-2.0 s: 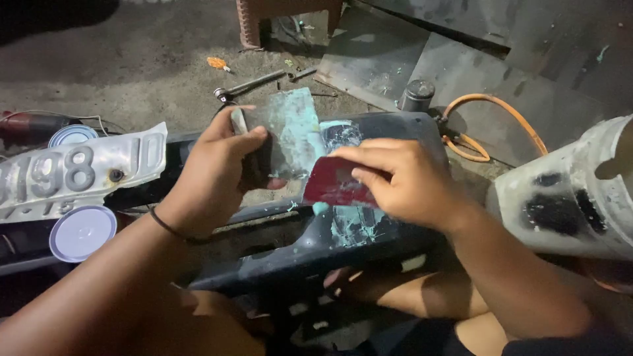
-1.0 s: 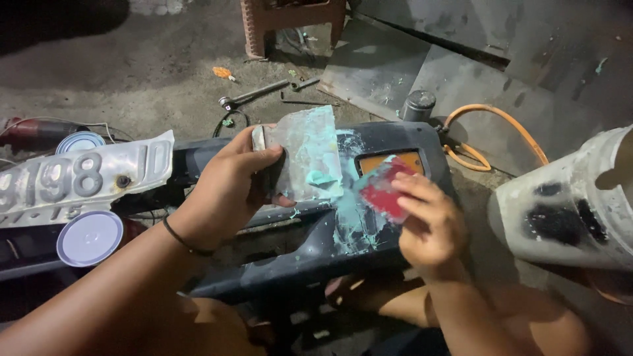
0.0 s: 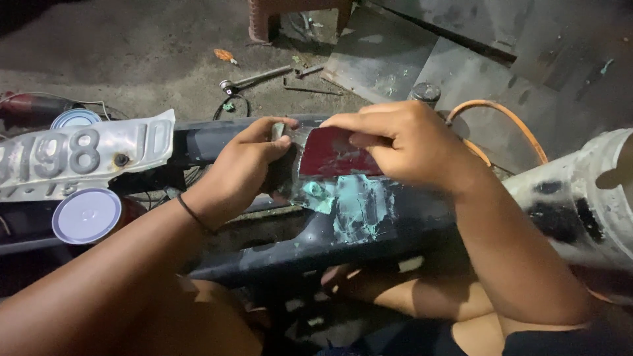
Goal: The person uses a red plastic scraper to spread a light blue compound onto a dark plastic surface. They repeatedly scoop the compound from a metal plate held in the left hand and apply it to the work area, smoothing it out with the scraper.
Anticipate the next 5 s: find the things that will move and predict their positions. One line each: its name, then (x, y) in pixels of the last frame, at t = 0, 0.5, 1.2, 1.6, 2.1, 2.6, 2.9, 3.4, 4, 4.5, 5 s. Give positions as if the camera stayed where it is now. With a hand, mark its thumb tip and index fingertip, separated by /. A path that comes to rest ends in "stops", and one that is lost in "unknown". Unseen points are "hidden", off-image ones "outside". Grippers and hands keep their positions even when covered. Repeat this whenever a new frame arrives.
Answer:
red plastic scraper: (339, 153) (338, 172) (383, 165) (363, 184) (345, 161) (377, 196) (366, 169) (375, 217) (352, 154) (373, 213) (332, 153)
metal plate smeared with blue compound: (299, 173) (302, 190) (299, 166) (286, 152) (283, 148) (281, 149) (284, 148) (286, 157) (290, 159) (286, 160) (279, 157)
left hand: (285, 142)/(299, 126) (297, 156)/(313, 149) (283, 141)/(290, 129) (267, 130)/(272, 112) (261, 131)/(265, 111) (261, 125)/(269, 111) (263, 124)/(269, 110) (268, 132)/(275, 117) (279, 139)/(280, 118) (276, 140)/(280, 122) (273, 139)/(272, 119)
right hand: (363, 139)/(322, 127) (374, 150)/(319, 153) (391, 152)/(372, 138) (368, 193)/(358, 191) (376, 156)/(349, 155) (370, 201)/(367, 199) (390, 173)/(368, 166) (376, 221)/(372, 218) (357, 151)/(352, 151) (378, 209)/(375, 214) (341, 146)/(346, 160)

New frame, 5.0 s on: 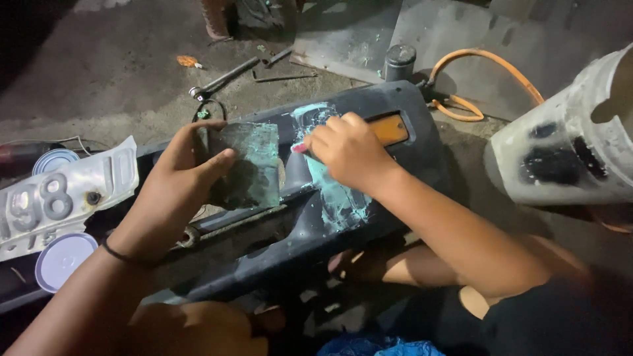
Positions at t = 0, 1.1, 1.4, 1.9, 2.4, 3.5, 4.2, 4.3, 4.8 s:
red plastic scraper: (305, 146) (348, 183) (341, 154) (294, 163) (342, 138) (371, 132) (370, 166) (387, 159) (371, 186)
right hand: (312, 138)/(320, 151) (364, 182)/(345, 183) (367, 157)/(338, 151) (315, 151)/(319, 163) (360, 135)/(343, 124) (385, 126)/(372, 105) (383, 158)/(367, 143) (398, 150)/(394, 128) (380, 175)/(386, 153)

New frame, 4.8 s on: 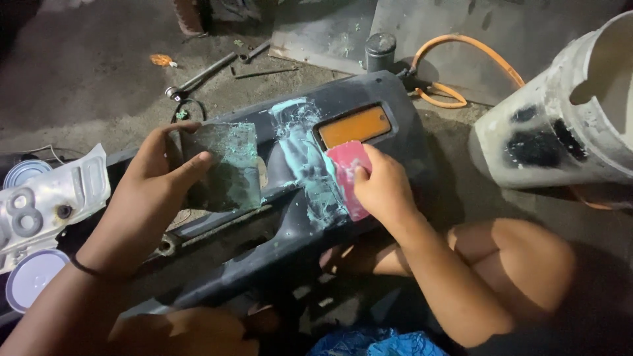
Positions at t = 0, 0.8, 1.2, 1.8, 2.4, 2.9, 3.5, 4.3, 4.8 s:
red plastic scraper: (351, 178) (344, 187) (348, 149) (293, 146) (290, 164) (350, 164) (277, 121) (269, 173) (349, 146)
metal plate smeared with blue compound: (223, 166) (279, 154) (245, 148) (240, 161) (246, 151) (236, 138) (237, 158) (238, 145) (234, 143)
left hand: (208, 153)/(202, 128) (262, 160)/(244, 142) (229, 149)/(219, 127) (225, 153)/(217, 141) (226, 149)/(225, 132) (212, 142)/(211, 117) (214, 150)/(211, 129) (221, 146)/(220, 132) (209, 144)/(208, 120)
right hand: (359, 167)/(365, 143) (346, 205)/(368, 189) (360, 157)/(371, 138) (306, 128)/(274, 108) (306, 174)/(299, 174) (349, 166)/(348, 159) (288, 99)/(254, 80) (295, 178)/(277, 179) (364, 146)/(366, 135)

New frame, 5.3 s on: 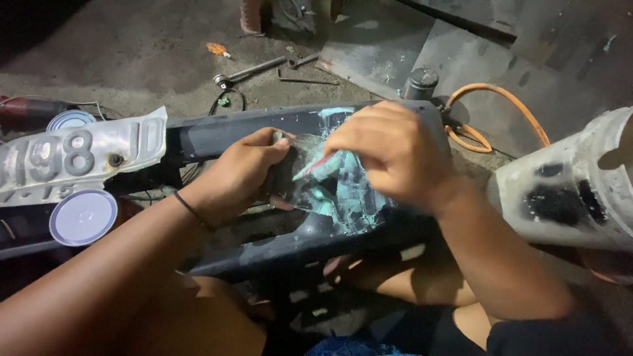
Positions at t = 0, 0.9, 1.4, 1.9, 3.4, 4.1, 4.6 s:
red plastic scraper: (320, 163) (376, 154) (342, 184) (367, 129) (345, 144) (355, 193) (347, 165)
metal plate smeared with blue compound: (305, 176) (283, 155) (265, 121) (268, 119) (274, 208) (262, 203) (270, 182)
left hand: (290, 143)/(294, 153) (266, 122)/(256, 138) (251, 95)/(247, 91) (263, 105)/(255, 85) (271, 198)/(275, 184) (256, 189)/(259, 178) (265, 168)/(266, 157)
right hand: (372, 146)/(325, 158) (393, 149)/(376, 139) (372, 201)/(346, 186) (383, 124)/(367, 117) (370, 148)/(347, 141) (351, 210)/(338, 202) (372, 170)/(345, 161)

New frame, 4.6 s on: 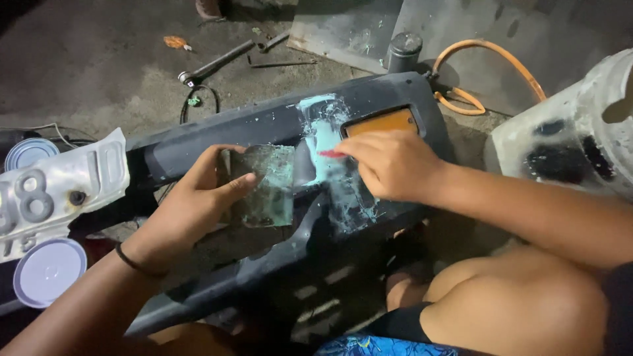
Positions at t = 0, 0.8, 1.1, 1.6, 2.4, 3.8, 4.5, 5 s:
red plastic scraper: (338, 153) (336, 125) (333, 140) (352, 173) (322, 171) (347, 150) (342, 169) (359, 143)
metal plate smeared with blue compound: (260, 185) (270, 179) (269, 186) (262, 196) (261, 180) (262, 107) (295, 181) (259, 143)
left hand: (252, 173)/(251, 158) (264, 167)/(261, 155) (262, 177)/(259, 158) (255, 186)/(251, 166) (252, 169)/(249, 151) (248, 137)/(242, 110) (282, 179)/(277, 147) (243, 147)/(228, 119)
right hand: (365, 155)/(336, 150) (364, 122)/(338, 124) (365, 133)/(334, 137) (378, 172)/(350, 174) (344, 164)/(327, 168) (365, 163)/(346, 133) (354, 151)/(329, 136) (379, 135)/(363, 117)

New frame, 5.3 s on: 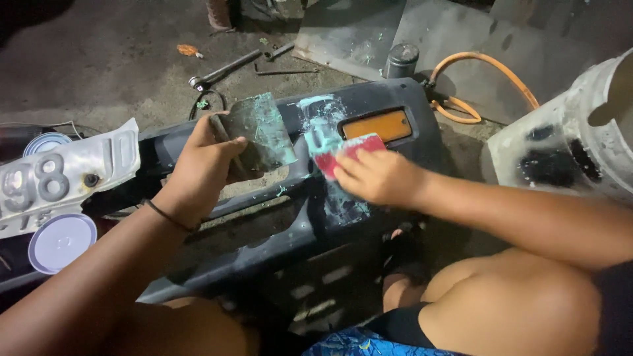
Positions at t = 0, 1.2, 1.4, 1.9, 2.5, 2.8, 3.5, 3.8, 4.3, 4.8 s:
red plastic scraper: (347, 156) (350, 163) (359, 184) (338, 135) (332, 126) (324, 144) (367, 100) (346, 117) (358, 107) (331, 146)
metal plate smeared with blue compound: (257, 136) (258, 141) (258, 141) (260, 138) (257, 138) (247, 140) (270, 111) (276, 105) (272, 128) (282, 153)
left hand: (243, 135)/(236, 116) (240, 142)/(231, 121) (237, 143)/(229, 120) (239, 139)/(230, 116) (238, 139)/(231, 114) (227, 142)/(219, 116) (260, 128)/(247, 101) (259, 123)/(243, 109) (257, 135)/(253, 108) (267, 148)/(261, 126)
right hand: (346, 175)/(337, 171) (359, 176)/(337, 170) (376, 196)/(347, 191) (343, 149)/(325, 143) (357, 121)/(337, 122) (348, 132)/(330, 142) (378, 119)/(390, 84) (355, 143)/(353, 111) (378, 112)/(362, 71) (354, 132)/(326, 123)

